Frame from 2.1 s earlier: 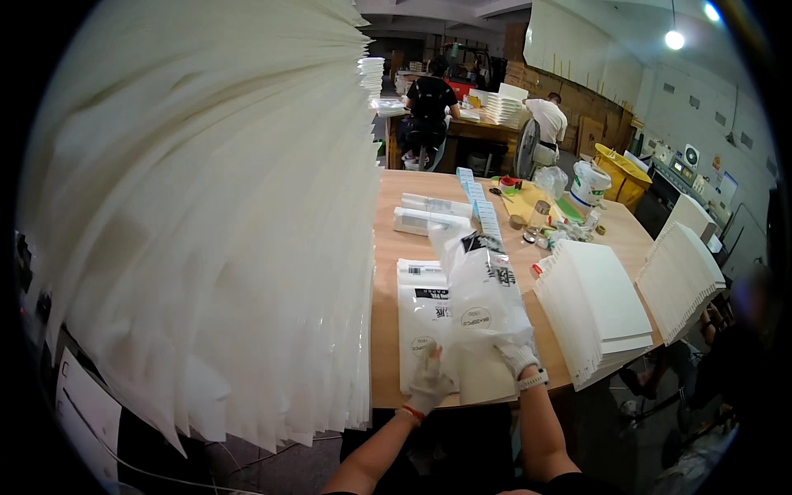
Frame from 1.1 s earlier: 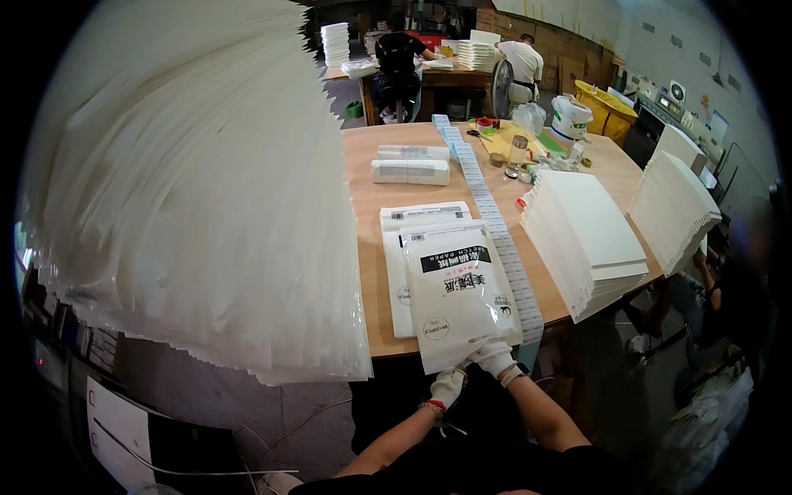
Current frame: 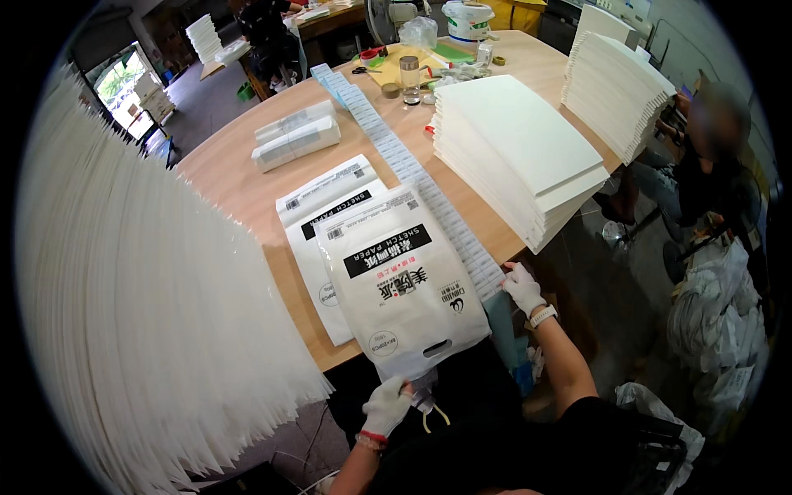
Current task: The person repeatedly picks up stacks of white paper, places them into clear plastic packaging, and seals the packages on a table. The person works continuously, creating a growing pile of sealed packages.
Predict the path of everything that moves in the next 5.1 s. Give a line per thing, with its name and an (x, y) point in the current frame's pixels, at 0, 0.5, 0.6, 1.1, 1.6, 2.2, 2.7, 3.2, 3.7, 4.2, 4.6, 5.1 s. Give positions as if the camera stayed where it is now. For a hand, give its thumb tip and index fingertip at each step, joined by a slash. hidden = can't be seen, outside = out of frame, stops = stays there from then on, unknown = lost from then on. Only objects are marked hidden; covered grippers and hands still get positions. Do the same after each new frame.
printed clear plastic bag: (400, 280) (396, 276) (396, 276) (396, 276) (396, 276) (395, 281) (396, 287) (155, 166) hidden hidden hidden hidden
bundle of white paper sheets: (400, 280) (396, 276) (396, 276) (396, 276) (396, 276) (395, 281) (396, 287) (155, 166) hidden hidden hidden hidden
bundle of white paper sheets: (526, 131) (526, 131) (526, 131) (526, 131) (526, 131) (526, 131) (526, 131) (526, 131) (526, 131) (526, 131) (518, 131) (513, 247)
small white sticker label: hidden (499, 267) (494, 264) (340, 232) (327, 235) (326, 237) (325, 239) hidden hidden hidden hidden hidden
left hand: (410, 388)/(407, 383) (484, 265)/(486, 273) (482, 265)/(485, 271) (432, 396)/(431, 393) (386, 392)/(391, 390) (401, 380)/(399, 381) (375, 361)/(379, 368) unknown
right hand: (506, 281)/(505, 265) (518, 274)/(512, 266) (517, 271)/(514, 266) (353, 230)/(352, 234) (346, 228)/(347, 231) (342, 236)/(347, 235) (442, 256)/(448, 247) (334, 137)/(300, 104) unknown

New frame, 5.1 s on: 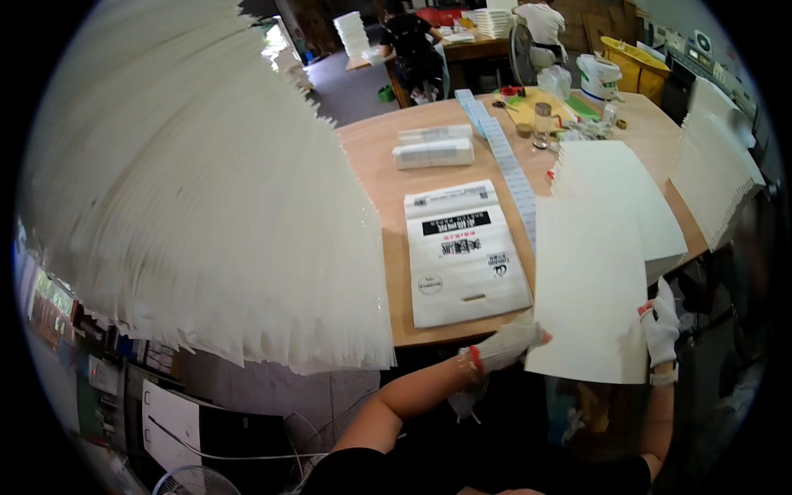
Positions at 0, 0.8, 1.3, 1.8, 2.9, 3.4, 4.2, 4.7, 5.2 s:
printed clear plastic bag: (464, 252) (450, 251) (439, 233) (493, 211) (475, 284) stops
bundle of white paper sheets: (590, 287) (530, 313) (499, 299) (519, 237) (475, 287) stops
small white sticker label: hidden hidden hidden hidden hidden hidden (570, 321) (545, 290) (436, 240)
left hand: (549, 339)/(553, 317) (478, 271)/(471, 280) (500, 240)/(495, 241) (478, 305)/(467, 281) (437, 364)/(435, 361) (469, 380)/(472, 372) (556, 306)/(555, 313) (545, 315)/(545, 317) (420, 386)/(415, 381)
right hand: (633, 314)/(624, 317) (547, 371)/(554, 364) (495, 296)/(505, 290) (526, 256)/(533, 244) (507, 356)/(521, 339) (577, 322)/(581, 323) (585, 319)/(583, 315) (553, 285)/(550, 281) (442, 236)/(442, 238)

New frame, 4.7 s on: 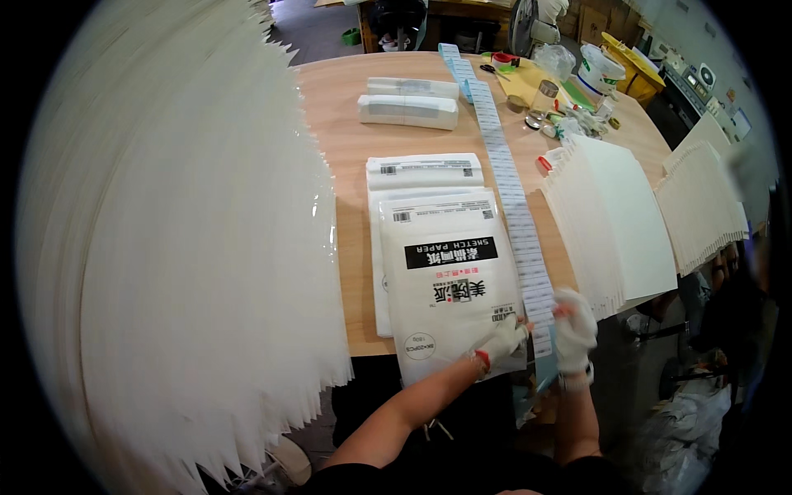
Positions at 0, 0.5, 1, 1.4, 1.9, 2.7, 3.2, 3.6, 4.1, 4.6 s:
printed clear plastic bag: (453, 282) (453, 282) (453, 282) (455, 287) (455, 204) hidden hidden hidden hidden hidden
bundle of white paper sheets: (453, 282) (453, 282) (453, 282) (455, 287) (455, 204) hidden hidden hidden hidden hidden
printed clear plastic bag: (376, 241) (376, 241) (376, 241) (376, 241) (376, 241) (376, 241) (376, 241) (376, 241) (376, 241) (443, 248)
bundle of white paper sheets: (634, 217) (634, 217) (634, 217) (634, 217) (634, 217) (634, 217) (644, 233) (635, 254) (581, 314) (540, 331)
small white sticker label: (544, 314) (408, 217) (408, 219) (417, 213) hidden hidden hidden hidden hidden hidden
left hand: (528, 329)/(524, 328) (380, 392)/(374, 385) (403, 384)/(393, 377) (413, 378)/(418, 371) outside unknown
right hand: (552, 308)/(551, 304) (416, 213)/(415, 215) (415, 213)/(414, 213) (449, 215)/(461, 201) (510, 308)/(506, 289) unknown

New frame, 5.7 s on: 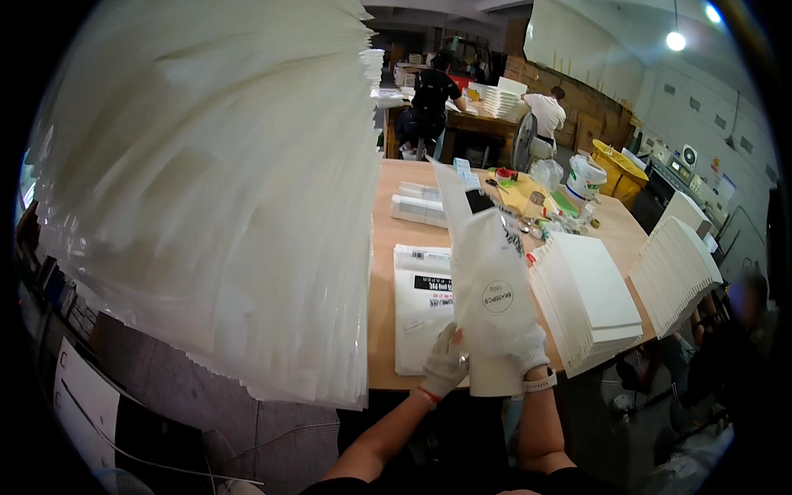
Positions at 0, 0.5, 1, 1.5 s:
printed clear plastic bag: (488, 266) (462, 337) (457, 342) (458, 351)
bundle of white paper sheets: (495, 303) (464, 342) (458, 342) (458, 351)
left hand: (461, 353)/(457, 331) (457, 401)/(457, 399) (407, 405)/(402, 400) (470, 414)/(472, 404)
right hand: (496, 332)/(505, 324) (468, 394)/(475, 383) (476, 413)/(479, 401) (520, 393)/(529, 386)

